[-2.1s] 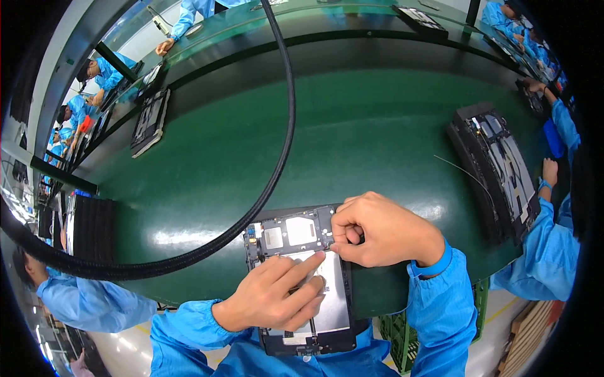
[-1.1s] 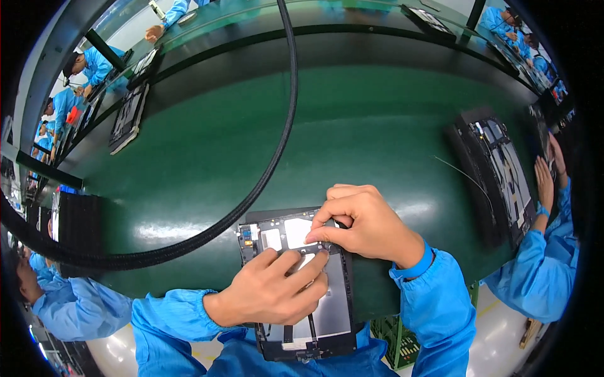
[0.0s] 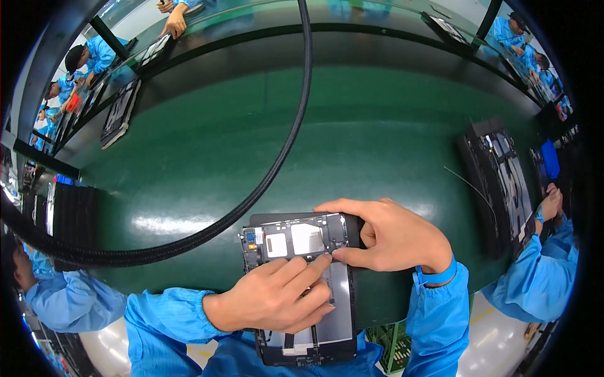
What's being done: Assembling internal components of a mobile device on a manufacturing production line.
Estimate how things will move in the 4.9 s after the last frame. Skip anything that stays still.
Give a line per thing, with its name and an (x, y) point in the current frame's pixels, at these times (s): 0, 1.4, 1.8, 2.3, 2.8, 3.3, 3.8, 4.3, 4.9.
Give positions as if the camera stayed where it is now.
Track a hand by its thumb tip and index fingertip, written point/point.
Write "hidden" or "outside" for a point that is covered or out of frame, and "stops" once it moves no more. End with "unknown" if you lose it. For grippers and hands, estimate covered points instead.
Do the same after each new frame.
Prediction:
left hand: (323, 303)/(312, 290) (238, 250)/(243, 234) (242, 305)/(247, 303) (250, 323)/(257, 319) (258, 323)/(263, 318) (259, 327)/(262, 320) (260, 322)/(259, 315) (260, 322)/(257, 312) (258, 309)/(255, 296)
right hand: (344, 257)/(324, 216) (346, 247)/(336, 204) (279, 302)/(268, 301) (288, 295)/(278, 302) (289, 292)/(278, 284) (310, 287)/(289, 287) (282, 272)/(278, 270) (280, 271)/(276, 270) (275, 276)/(275, 273)

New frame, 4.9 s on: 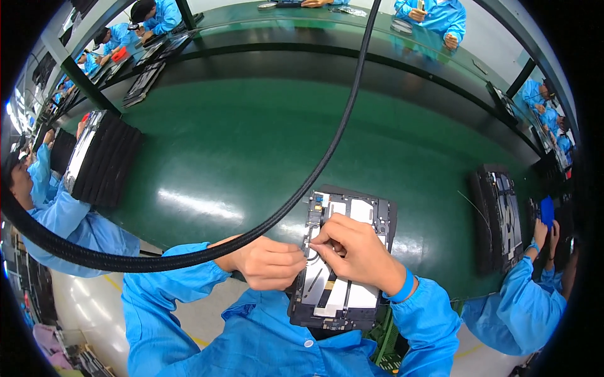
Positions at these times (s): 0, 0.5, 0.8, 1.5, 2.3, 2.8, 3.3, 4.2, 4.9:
open tablet assembly on black foam pad: (343, 260) (343, 258) (348, 256) (347, 257) (344, 255) (345, 261) (362, 203) (322, 89) (322, 89)
open tablet assembly on black foam pad: (502, 215) (502, 215) (502, 215) (502, 215) (502, 215) (502, 215) (500, 215) (367, 228) (337, 257)
left hand: (292, 279)/(292, 266) (289, 278)/(293, 269) (286, 273)/(292, 264) (288, 241)/(285, 231) (285, 247)/(298, 235) (283, 242)/(295, 229) (328, 269)/(360, 267) (331, 205)/(347, 164) (302, 222)/(338, 185)
right hand: (318, 248)/(320, 244) (312, 244)/(316, 241) (318, 242)/(318, 239) (315, 224)/(316, 218) (321, 222)/(317, 207) (369, 209)/(370, 185) (494, 256)/(517, 214) (346, 281)/(389, 225) (343, 213)/(349, 202)

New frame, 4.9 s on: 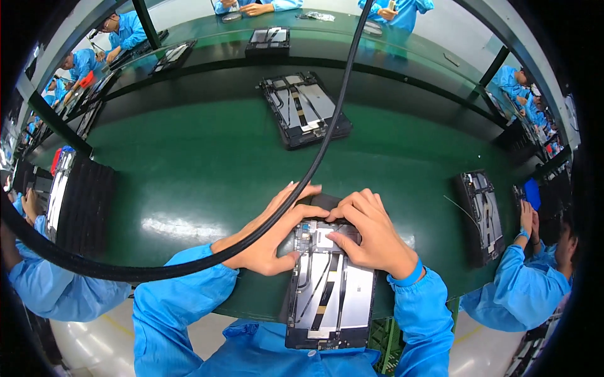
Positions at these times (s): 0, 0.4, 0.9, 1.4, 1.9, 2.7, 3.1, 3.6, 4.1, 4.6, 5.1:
open tablet assembly on black foam pad: (331, 283) (335, 283) (339, 281) (341, 279) (342, 278) (344, 274) (347, 274) (351, 280) stops
left hand: (290, 252)/(323, 212) (297, 260)/(327, 216) (297, 259)/(334, 207) (300, 261)/(336, 206) (302, 261)/(344, 214) (302, 277)/(317, 263) (312, 283)/(307, 277) (324, 287)/(342, 273) (358, 296)/(374, 281) (355, 290)/(375, 274) (359, 296)/(374, 282)
right hand: (331, 238)/(336, 227) (334, 243)/(338, 237) (333, 251)/(339, 243) (331, 250)/(340, 246) (336, 248)/(343, 246) (343, 262)/(349, 257) (346, 265)/(356, 259) (373, 263)/(381, 257) (383, 261)/(393, 256) stops

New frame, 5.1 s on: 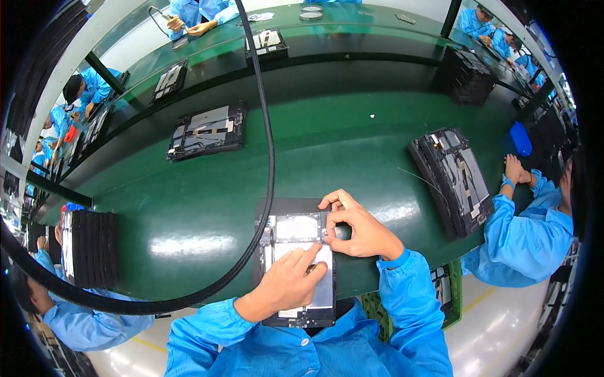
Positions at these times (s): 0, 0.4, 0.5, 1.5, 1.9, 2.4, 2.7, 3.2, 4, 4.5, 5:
open tablet assembly on black foam pad: (297, 268) (300, 267) (300, 267) (308, 267) (312, 266) (319, 264) (321, 264) (340, 257) (357, 250) (359, 246) (357, 244)
left hand: (310, 277)/(320, 265) (309, 275)/(318, 260) (309, 275)/(318, 260) (318, 268)/(331, 248) (321, 267)/(332, 248) (326, 260)/(333, 253) (329, 260)/(336, 250) (294, 295)/(298, 287) (321, 304)/(325, 292) (323, 298)/(328, 285) (325, 294)/(326, 283)
right hand: (327, 244)/(334, 238) (315, 234)/(317, 226) (314, 234)/(317, 226) (318, 233)/(321, 225) (321, 234)/(323, 227) (345, 238)/(330, 191) (348, 239)/(328, 195) (360, 245)/(345, 224) (339, 279)/(337, 271) (338, 267)/(340, 262) (341, 258)/(341, 252)

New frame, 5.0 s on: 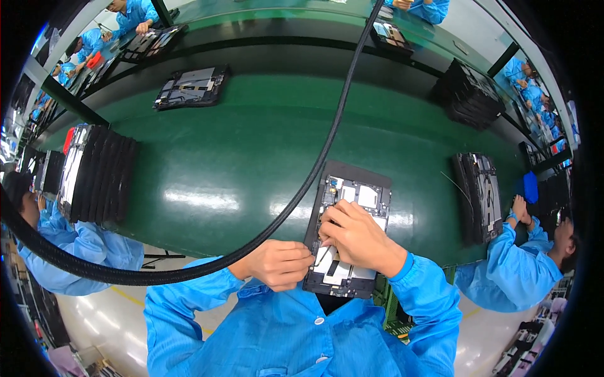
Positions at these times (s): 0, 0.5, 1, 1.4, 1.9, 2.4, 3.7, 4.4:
left hand: (298, 276)/(303, 264) (301, 262)/(300, 251) (300, 247)/(301, 237) (302, 245)/(300, 236) (302, 244)/(302, 233) (303, 242)/(303, 232) (308, 224)/(313, 216) (310, 213)/(316, 205)
right hand: (326, 243)/(328, 238) (330, 237)/(323, 232) (325, 225)/(324, 219) (325, 218)/(326, 213) (326, 219)/(324, 213) (327, 217)/(324, 213) (327, 200)/(332, 190) (330, 193)/(333, 182)

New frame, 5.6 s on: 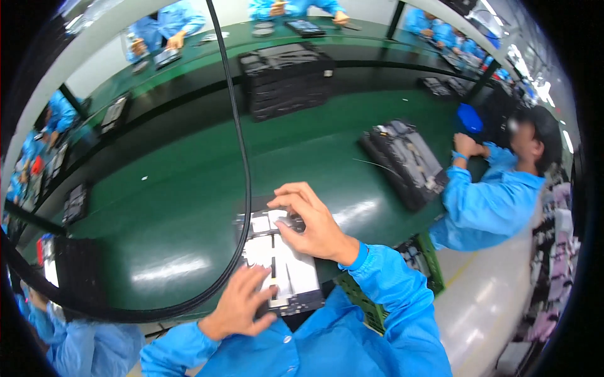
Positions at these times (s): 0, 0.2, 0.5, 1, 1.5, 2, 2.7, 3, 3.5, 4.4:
open tablet assembly on black foam pad: (279, 258) (287, 248) (293, 202) (271, 172) (230, 174) (188, 135) (186, 141) stops
open tablet assembly on black foam pad: (409, 160) (409, 160) (407, 153) (422, 153) (354, 217) (327, 246) stops
left hand: (271, 307)/(275, 286) (272, 301)/(298, 283) (283, 256)/(285, 212) (273, 210)/(260, 182) (216, 208)/(209, 183) (205, 167)/(195, 142) (289, 240)/(295, 199) (289, 241)/(297, 199) (289, 239)/(296, 198) (288, 238)/(291, 217)
right hand: (281, 223)/(275, 202) (364, 181)/(370, 155) (408, 195)/(425, 145) (426, 193)/(448, 144) (363, 264)/(382, 204) (328, 279)/(343, 230) (315, 202)/(320, 199) (314, 202)/(320, 200) (320, 212)/(325, 209) (333, 224)/(338, 217)

